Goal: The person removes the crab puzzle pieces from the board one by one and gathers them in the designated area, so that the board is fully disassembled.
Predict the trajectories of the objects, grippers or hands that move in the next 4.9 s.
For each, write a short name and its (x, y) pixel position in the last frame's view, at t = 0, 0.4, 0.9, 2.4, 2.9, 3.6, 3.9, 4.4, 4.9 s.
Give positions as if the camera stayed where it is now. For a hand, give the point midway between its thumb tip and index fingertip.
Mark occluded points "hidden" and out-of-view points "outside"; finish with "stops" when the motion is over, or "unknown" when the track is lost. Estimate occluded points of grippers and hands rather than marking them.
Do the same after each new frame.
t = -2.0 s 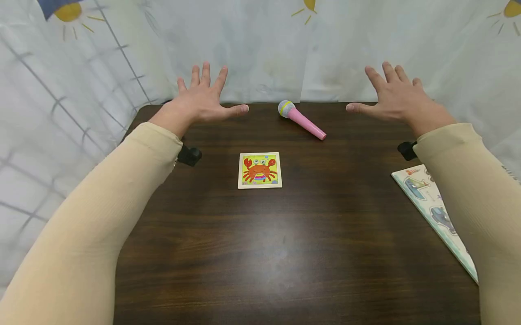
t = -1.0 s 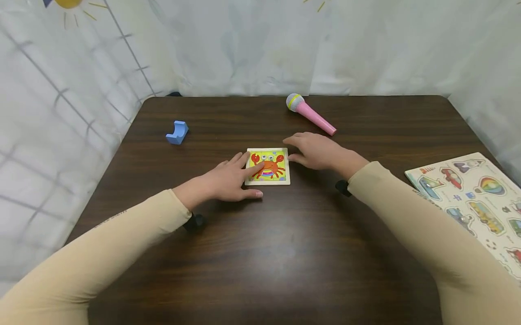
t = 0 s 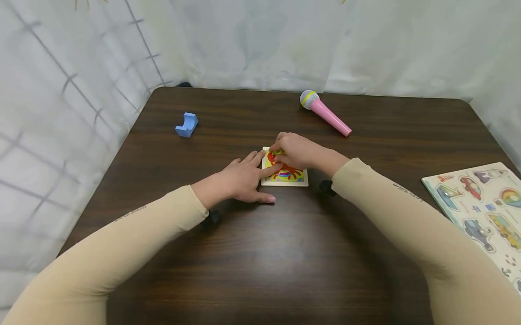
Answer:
jigsaw corner piece with red claw on yellow: (271, 157) (272, 156) (274, 153) (322, 156) (322, 156) hidden hidden hidden hidden
right hand: (264, 157) (264, 154) (264, 153) (314, 153) (314, 153) (280, 152) (272, 157) stops

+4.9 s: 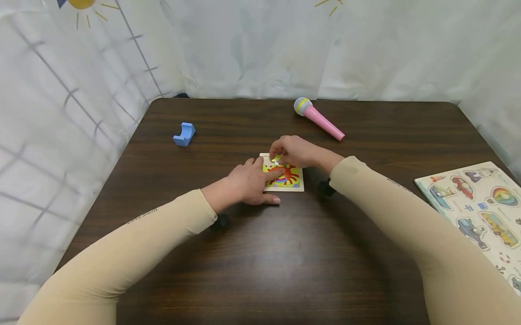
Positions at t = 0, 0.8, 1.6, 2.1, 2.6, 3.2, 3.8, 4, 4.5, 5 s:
jigsaw piece with crab eyes: (278, 160) (278, 159) (280, 155) (334, 153) (335, 160) stops
right hand: (268, 162) (268, 160) (274, 153) (327, 151) (329, 158) (328, 158) (324, 153) (312, 154) (285, 162) (283, 164)

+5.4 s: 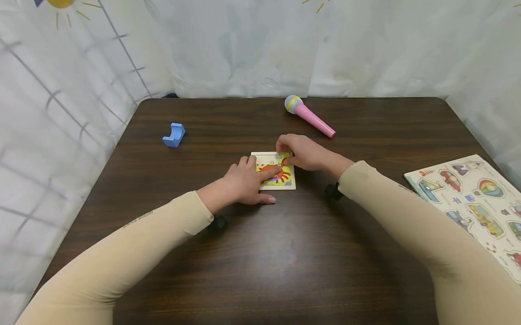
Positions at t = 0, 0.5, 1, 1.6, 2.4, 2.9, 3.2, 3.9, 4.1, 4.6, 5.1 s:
jigsaw corner piece with red claw and blue patch: (284, 160) (283, 158) (305, 149) (347, 156) stops
right hand: (275, 159) (275, 157) (299, 149) (342, 154) (340, 156) (338, 150) (327, 149) (309, 155) (300, 157) (273, 157) (260, 164)

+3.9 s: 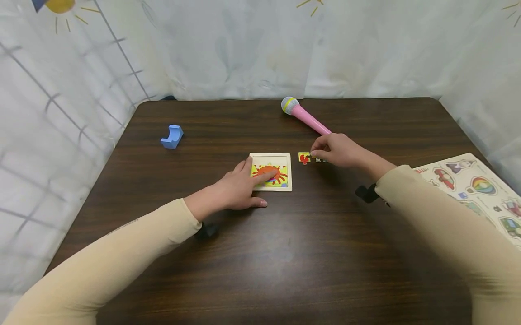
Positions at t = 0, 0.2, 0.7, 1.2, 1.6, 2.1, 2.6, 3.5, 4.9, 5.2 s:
yellow jigsaw edge piece with crab legs: (258, 170) (258, 170) (258, 170) (258, 170) (261, 167) (260, 167) (260, 166) (305, 161) (305, 171) (305, 171)
right hand: (305, 155) (297, 157) (270, 157) (258, 165) (257, 166) (255, 167) (257, 166) (302, 160) (302, 171) (302, 171)

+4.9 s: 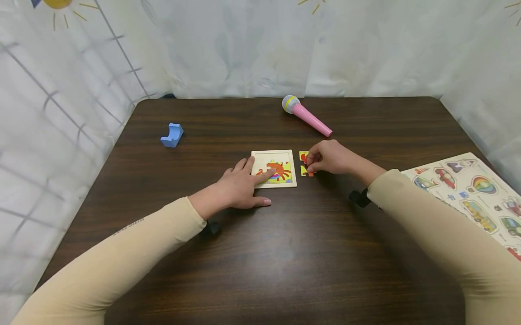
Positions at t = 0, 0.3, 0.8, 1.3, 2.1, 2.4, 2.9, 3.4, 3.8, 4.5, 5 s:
jigsaw piece with orange crab body: (274, 167) (274, 167) (274, 167) (274, 167) (274, 167) (274, 167) (274, 166) (278, 158) (319, 163) (325, 174) (324, 172)
right hand: (303, 170) (303, 170) (290, 162) (266, 165) (267, 165) (268, 164) (266, 162) (275, 152) (314, 157) (317, 168) (318, 171)

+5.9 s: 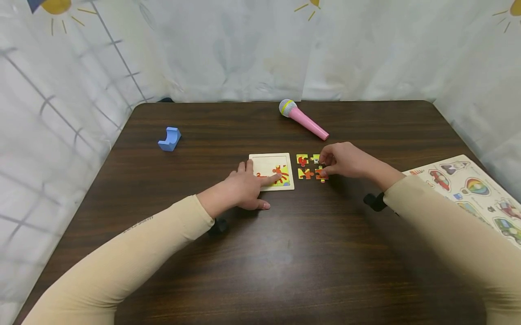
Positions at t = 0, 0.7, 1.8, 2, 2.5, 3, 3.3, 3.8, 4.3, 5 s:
jigsaw edge piece with red crab legs: (282, 171) (282, 170) (280, 170) (281, 167) (327, 160) (341, 173) (340, 175) (340, 175) (340, 175) hidden
right hand: (313, 170) (272, 171) (272, 170) (274, 168) (320, 160) (335, 173) (333, 174) (332, 174) (332, 171) (277, 175)

